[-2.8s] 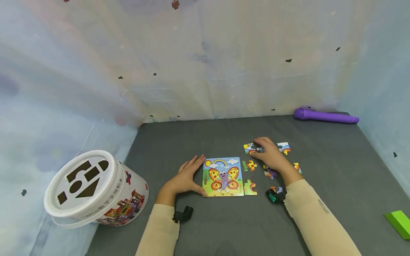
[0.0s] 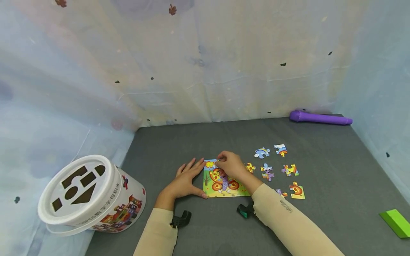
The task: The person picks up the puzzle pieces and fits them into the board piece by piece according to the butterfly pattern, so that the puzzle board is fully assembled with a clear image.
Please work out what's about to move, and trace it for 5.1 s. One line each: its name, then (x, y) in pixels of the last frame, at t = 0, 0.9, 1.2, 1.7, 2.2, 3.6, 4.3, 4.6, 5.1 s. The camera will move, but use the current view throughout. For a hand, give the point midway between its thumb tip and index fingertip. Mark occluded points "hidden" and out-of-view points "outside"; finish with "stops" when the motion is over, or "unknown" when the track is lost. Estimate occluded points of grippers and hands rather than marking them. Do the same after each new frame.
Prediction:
right hand: (213, 161) (204, 177) (202, 174) (229, 149) (269, 134) (264, 157) (265, 155) (266, 150) (261, 145)

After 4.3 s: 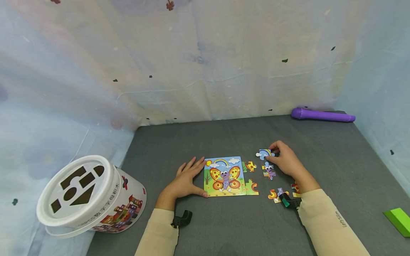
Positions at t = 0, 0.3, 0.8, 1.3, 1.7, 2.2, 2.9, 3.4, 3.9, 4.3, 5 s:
blue rainbow puzzle piece: (265, 154) (264, 150) (260, 147) (240, 158) (225, 166) (222, 165) stops
right hand: (266, 153) (267, 149) (263, 143) (241, 155) (226, 165) (222, 161) (220, 164) (217, 179) (218, 168) (237, 150) (283, 128)

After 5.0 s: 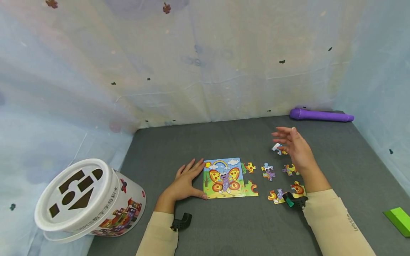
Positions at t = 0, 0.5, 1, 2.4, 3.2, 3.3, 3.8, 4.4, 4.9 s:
cloud corner puzzle piece: (279, 149) (279, 149) (279, 148) (253, 152) (236, 163) stops
right hand: (281, 129) (290, 132) (278, 148) (256, 152) (235, 160) (235, 161) (231, 162) (226, 175) (224, 175)

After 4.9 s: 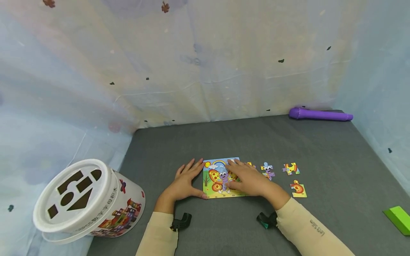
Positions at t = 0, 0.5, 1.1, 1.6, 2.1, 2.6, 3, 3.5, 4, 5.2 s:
tree and wing puzzle piece: (250, 165) (250, 165) (250, 165) (250, 167) (247, 164) (234, 171) (217, 177) (212, 176) stops
right hand: (223, 175) (243, 151) (253, 153) (250, 168) (249, 162) (236, 169) (220, 176) (213, 174) (209, 185) (207, 191)

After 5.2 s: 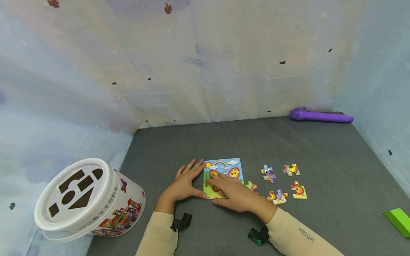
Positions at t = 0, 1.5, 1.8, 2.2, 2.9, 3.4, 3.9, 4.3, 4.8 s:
butterfly face puzzle piece: (268, 174) (268, 174) (268, 174) (268, 173) (273, 171) (260, 172) (240, 181) (227, 180) (224, 178)
right hand: (207, 191) (282, 153) (281, 155) (267, 171) (268, 168) (257, 169) (238, 178) (227, 175) (222, 173)

